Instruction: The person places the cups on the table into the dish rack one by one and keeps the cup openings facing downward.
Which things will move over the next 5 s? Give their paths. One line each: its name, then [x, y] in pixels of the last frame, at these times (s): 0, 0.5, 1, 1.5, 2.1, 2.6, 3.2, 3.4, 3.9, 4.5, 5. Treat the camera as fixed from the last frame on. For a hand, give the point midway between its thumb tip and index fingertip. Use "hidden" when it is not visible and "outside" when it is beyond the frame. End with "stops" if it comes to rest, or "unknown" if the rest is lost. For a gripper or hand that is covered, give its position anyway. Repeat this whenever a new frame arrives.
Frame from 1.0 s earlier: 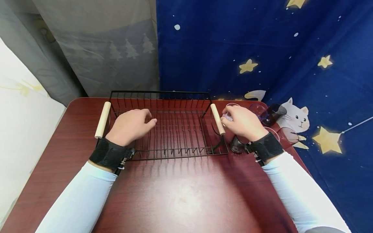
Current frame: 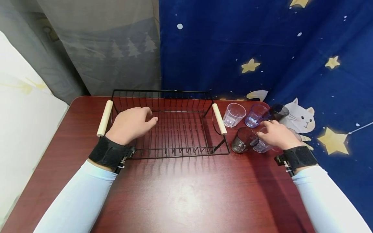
clear faceted cup: [263, 144] [263, 144] [262, 143] [267, 135] [269, 115] [232, 108] [195, 108] [188, 109] [179, 115] stops
left hand: [156, 119] [155, 118] [155, 118] [155, 118] [156, 117] [158, 117] [163, 115] [167, 117] [174, 119] [175, 120] [176, 116]
right hand: [262, 129] [262, 133] [261, 137] [266, 132] [262, 115] [228, 109] [198, 108] [193, 109] [186, 113] [189, 115] [189, 117]

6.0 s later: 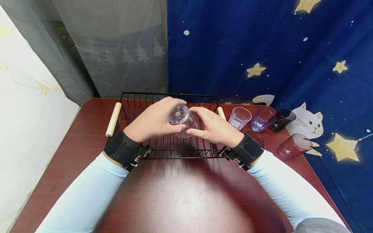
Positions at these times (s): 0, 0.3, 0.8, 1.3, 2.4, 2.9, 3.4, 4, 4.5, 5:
clear faceted cup: [184, 120] [177, 116] [170, 113] stops
left hand: [187, 115] [182, 110] [175, 105] [174, 107] [177, 106] [176, 105] [174, 101] [173, 111] [168, 125] [164, 129]
right hand: [191, 121] [199, 118] [209, 117] [211, 119] [211, 121] [211, 122] [211, 120] [205, 119] stops

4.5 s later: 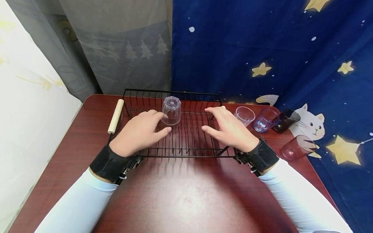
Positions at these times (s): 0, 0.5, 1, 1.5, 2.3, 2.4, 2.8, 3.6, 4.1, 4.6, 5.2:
left hand: [171, 124] [168, 128] [168, 129] [170, 129] [174, 131] [177, 132] [188, 134] [222, 141] [224, 142] [221, 140] [215, 136]
right hand: [207, 119] [209, 119] [217, 120] [235, 117] [263, 114] [265, 115] [268, 115] [266, 114] [264, 112] [264, 114] [269, 116]

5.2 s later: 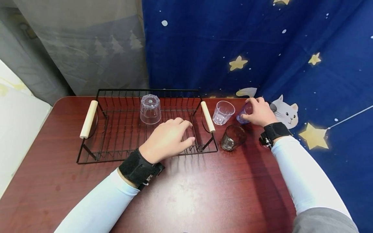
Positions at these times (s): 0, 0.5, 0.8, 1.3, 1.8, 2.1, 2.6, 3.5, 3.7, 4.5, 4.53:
blue translucent cup: [245, 113] [251, 108] [247, 108] [227, 110] [204, 115] [197, 119] [191, 122] [190, 120] stops
left hand: [195, 132] [195, 131] [196, 129] [192, 126] [191, 123] [189, 125] [187, 125] [186, 121] [187, 119] [193, 115] [194, 115]
right hand: [248, 109] [252, 104] [247, 104] [228, 107] [208, 114] [201, 118] [198, 121] [201, 122] [200, 121] [195, 122] [196, 122]

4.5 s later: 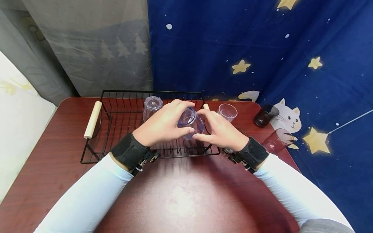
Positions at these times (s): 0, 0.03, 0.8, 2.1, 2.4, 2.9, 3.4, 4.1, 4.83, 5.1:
blue translucent cup: [191, 122] [191, 122] [189, 119] [188, 113] [186, 113] [186, 112] [183, 109] stops
left hand: [196, 118] [196, 118] [195, 113] [194, 108] [194, 107] [193, 105] [199, 102] [196, 117] [193, 130] [189, 132]
right hand: [198, 125] [198, 125] [215, 121] [219, 124] [219, 124] [220, 125] [223, 123] [218, 124] [228, 131] [229, 134]

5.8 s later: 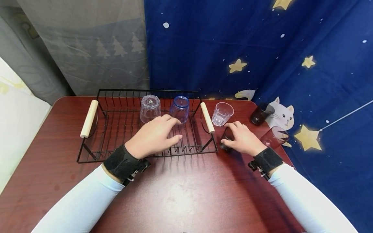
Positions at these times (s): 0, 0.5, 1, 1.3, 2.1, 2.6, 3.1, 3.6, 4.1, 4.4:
smoky dark translucent cup: [228, 138] [231, 129] [235, 121] [233, 121] [204, 126] [189, 123] [178, 120] [171, 120] [161, 120] [161, 121]
left hand: [183, 130] [183, 128] [188, 127] [194, 126] [196, 128] [190, 128] [181, 125] [173, 124] [172, 120] [173, 119]
right hand: [226, 134] [230, 124] [231, 117] [231, 117] [206, 120] [195, 119] [190, 119] [187, 122] [181, 125] [180, 125]

